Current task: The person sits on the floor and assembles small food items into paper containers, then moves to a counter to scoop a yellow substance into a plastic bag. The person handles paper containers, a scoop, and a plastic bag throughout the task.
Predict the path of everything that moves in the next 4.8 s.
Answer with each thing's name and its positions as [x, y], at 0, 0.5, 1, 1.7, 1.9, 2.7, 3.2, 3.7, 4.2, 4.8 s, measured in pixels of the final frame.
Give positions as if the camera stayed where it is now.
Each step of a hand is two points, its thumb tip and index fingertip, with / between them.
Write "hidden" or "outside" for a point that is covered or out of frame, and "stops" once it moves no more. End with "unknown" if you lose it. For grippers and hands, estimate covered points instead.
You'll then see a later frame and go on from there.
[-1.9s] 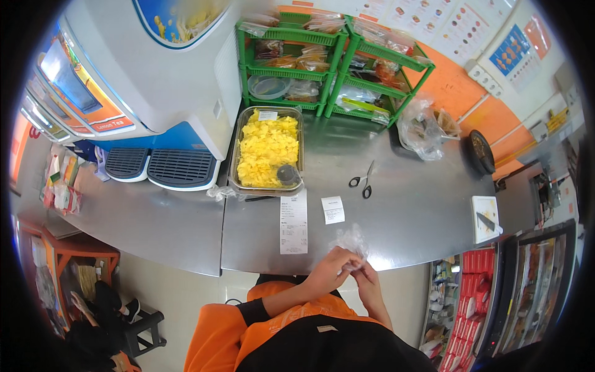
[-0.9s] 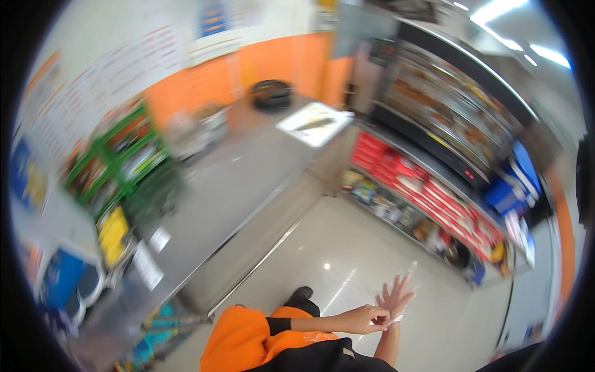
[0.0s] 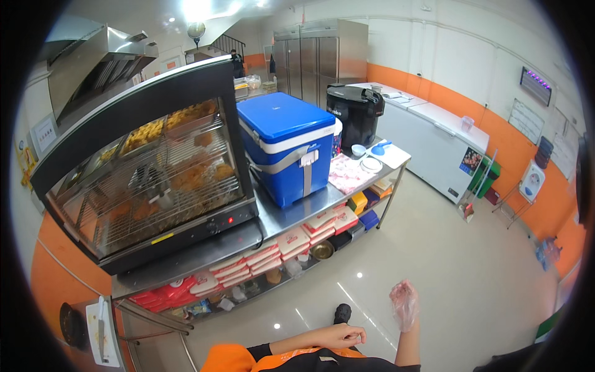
blue cooler lid: [284, 116] [284, 116] [287, 113] [258, 80] [251, 81] [291, 99] [300, 107] stops
white wrapped rice ball: hidden hidden hidden hidden [288, 169] [358, 122] [415, 255] [404, 289] [404, 283] [376, 319]
dark blue printed paper food box: hidden hidden hidden hidden hidden hidden hidden [369, 195] [365, 196] [405, 214]
left hand: [357, 343]/[360, 342] [350, 178]/[351, 173] [331, 130]/[332, 124] [285, 73]/[281, 57] [279, 72]/[274, 55] [312, 109]/[319, 90] [354, 160]/[347, 155] [368, 208]/[368, 201] [366, 203]/[366, 198] [400, 221]/[398, 222]
right hand: [408, 280]/[404, 282] [348, 124]/[343, 130] [323, 111]/[321, 121] [290, 173]/[281, 176] [291, 178]/[282, 182] [367, 125]/[351, 124] [424, 249]/[415, 254] [414, 285]/[403, 289] [410, 278]/[400, 281] [401, 241]/[395, 247]

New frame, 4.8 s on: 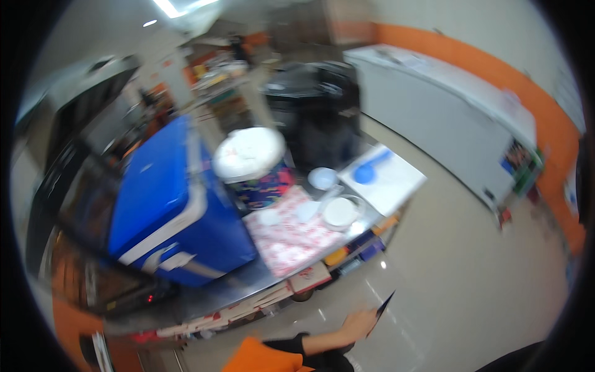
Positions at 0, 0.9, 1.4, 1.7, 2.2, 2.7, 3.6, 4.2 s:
right hand: [358, 354]/[350, 355] outside unknown

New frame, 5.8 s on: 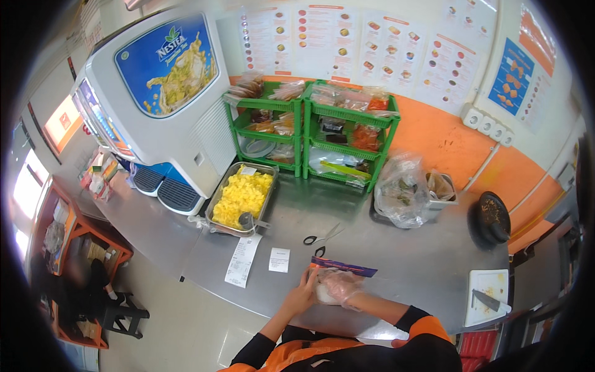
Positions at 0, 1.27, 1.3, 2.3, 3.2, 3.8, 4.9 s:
dark blue printed paper food box: [340, 279] [322, 290] [322, 290] [322, 290] [322, 290] [322, 290] [331, 287]
metal scoop: [246, 220] [254, 205] [254, 205] [252, 229] [251, 228] [255, 223] [325, 292]
left hand: [311, 296]/[316, 268] [242, 234]/[242, 233] [242, 235]/[242, 234] [245, 235]/[245, 235] [246, 236]/[247, 235] [243, 233]/[243, 231] [308, 294]/[308, 272]
right hand: [327, 290]/[323, 281] [261, 226]/[263, 221] [262, 227]/[263, 223] [264, 240]/[267, 240] [258, 228]/[263, 233] [271, 224]/[268, 231] [323, 314]/[327, 308]

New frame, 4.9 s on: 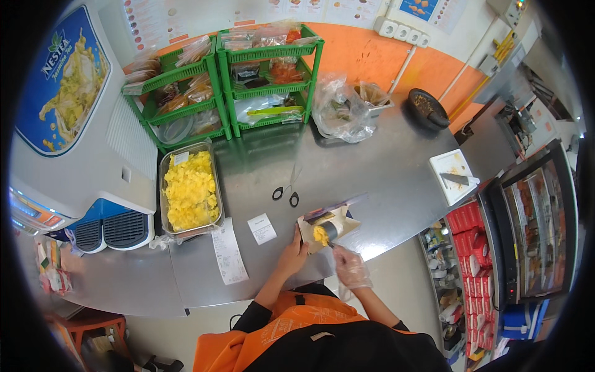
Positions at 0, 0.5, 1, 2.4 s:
dark blue printed paper food box: [329, 226] [328, 226] [320, 224] [343, 219]
metal scoop: [325, 233] [319, 231] [242, 204] [216, 199]
left hand: [308, 245]/[293, 225] [309, 246]/[294, 225] [259, 240]/[238, 228] [304, 245]/[298, 241]
right hand: [336, 255]/[334, 247] [329, 262]/[330, 242] [258, 225]/[257, 220] [409, 278]/[406, 272]

